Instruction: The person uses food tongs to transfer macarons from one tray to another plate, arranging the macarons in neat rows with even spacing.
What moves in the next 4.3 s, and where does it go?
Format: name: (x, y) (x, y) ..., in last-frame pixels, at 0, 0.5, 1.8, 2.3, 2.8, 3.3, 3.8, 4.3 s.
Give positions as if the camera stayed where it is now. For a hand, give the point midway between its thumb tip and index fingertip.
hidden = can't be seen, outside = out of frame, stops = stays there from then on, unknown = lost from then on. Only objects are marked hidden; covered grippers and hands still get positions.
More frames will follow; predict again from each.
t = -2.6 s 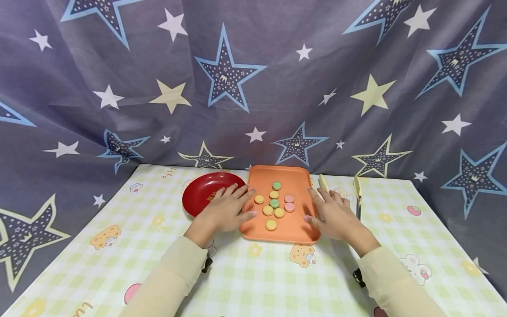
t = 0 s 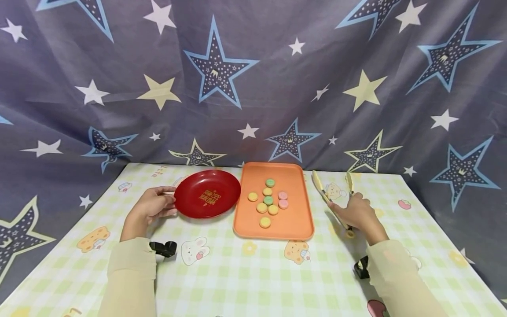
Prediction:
yellow-tipped food tongs: (339, 200) (338, 197) (326, 179) (315, 187) (312, 197) (312, 209) stops
right hand: (336, 201) (332, 200) (326, 184) (316, 194) (316, 199) (318, 209) (315, 211) (314, 209)

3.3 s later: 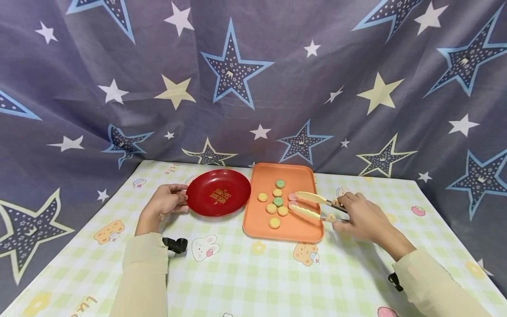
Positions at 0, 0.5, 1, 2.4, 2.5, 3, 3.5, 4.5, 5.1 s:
yellow-tipped food tongs: (325, 210) (324, 212) (323, 210) (276, 188) (273, 187) (255, 185) (247, 184) (234, 185) (239, 178)
pink macaron: (293, 204) (293, 204) (291, 202) (247, 184) (245, 184) (229, 183) (224, 182) (213, 184) (213, 184)
right hand: (329, 211) (326, 213) (325, 212) (280, 190) (278, 189) (258, 186) (248, 186) (235, 188) (244, 183)

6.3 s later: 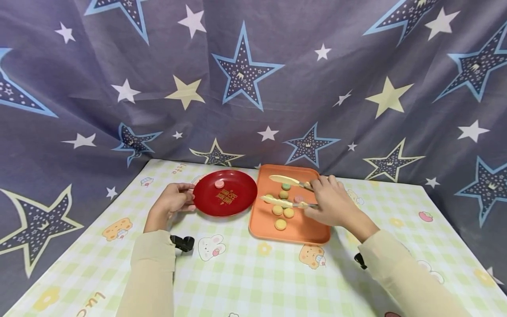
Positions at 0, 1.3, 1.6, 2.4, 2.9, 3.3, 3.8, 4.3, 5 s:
yellow-tipped food tongs: (296, 194) (327, 208) (331, 208) (327, 207) (327, 206) (325, 206) (319, 201) (299, 196) (271, 191)
pink macaron: (299, 200) (299, 200) (299, 200) (299, 200) (299, 198) (296, 199) (289, 194) (269, 191) (244, 188)
right hand: (300, 196) (332, 210) (336, 209) (332, 209) (330, 210) (330, 208) (325, 204) (303, 198) (277, 194)

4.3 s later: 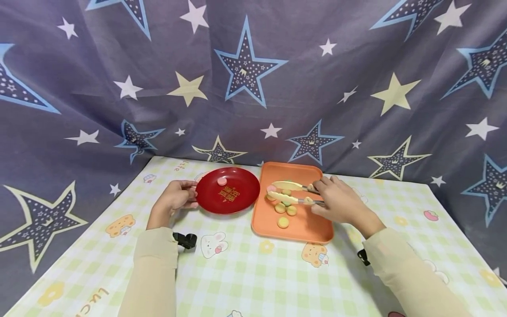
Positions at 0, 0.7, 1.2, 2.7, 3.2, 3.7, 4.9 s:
yellow-tipped food tongs: (302, 195) (274, 189) (261, 188) (261, 185) (285, 190) (310, 199) (324, 215)
pink macaron: (272, 189) (247, 186) (236, 185) stops
right hand: (306, 196) (279, 192) (265, 191) (268, 189) (292, 194) (316, 201) (330, 218)

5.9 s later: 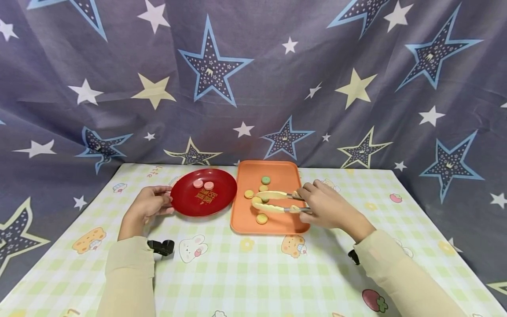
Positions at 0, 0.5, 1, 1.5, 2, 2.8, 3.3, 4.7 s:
yellow-tipped food tongs: (286, 203) (269, 196) (254, 193) (244, 191) (238, 189) (236, 187) (236, 186) (258, 186)
yellow macaron: (257, 202) (240, 195) (227, 193) (218, 190) (214, 188) (215, 187) stops
right hand: (294, 204) (277, 198) (261, 194) (249, 191) (242, 191) (239, 193) (238, 191) (267, 191)

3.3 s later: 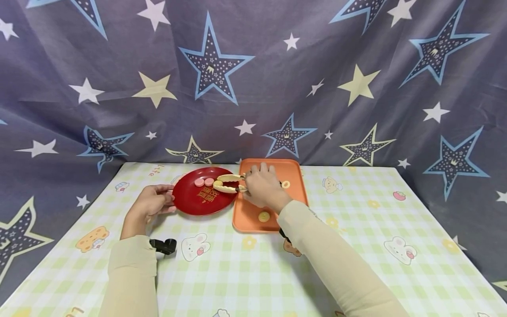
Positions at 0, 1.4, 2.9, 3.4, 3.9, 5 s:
yellow-tipped food tongs: (238, 184) (260, 184) (294, 216) (294, 217) (291, 212) (251, 202)
yellow macaron: (264, 217) (264, 217) (264, 217) (264, 217) (262, 213) (222, 204)
right hand: (240, 189) (269, 189) (300, 214) (301, 215) (298, 210) (259, 200)

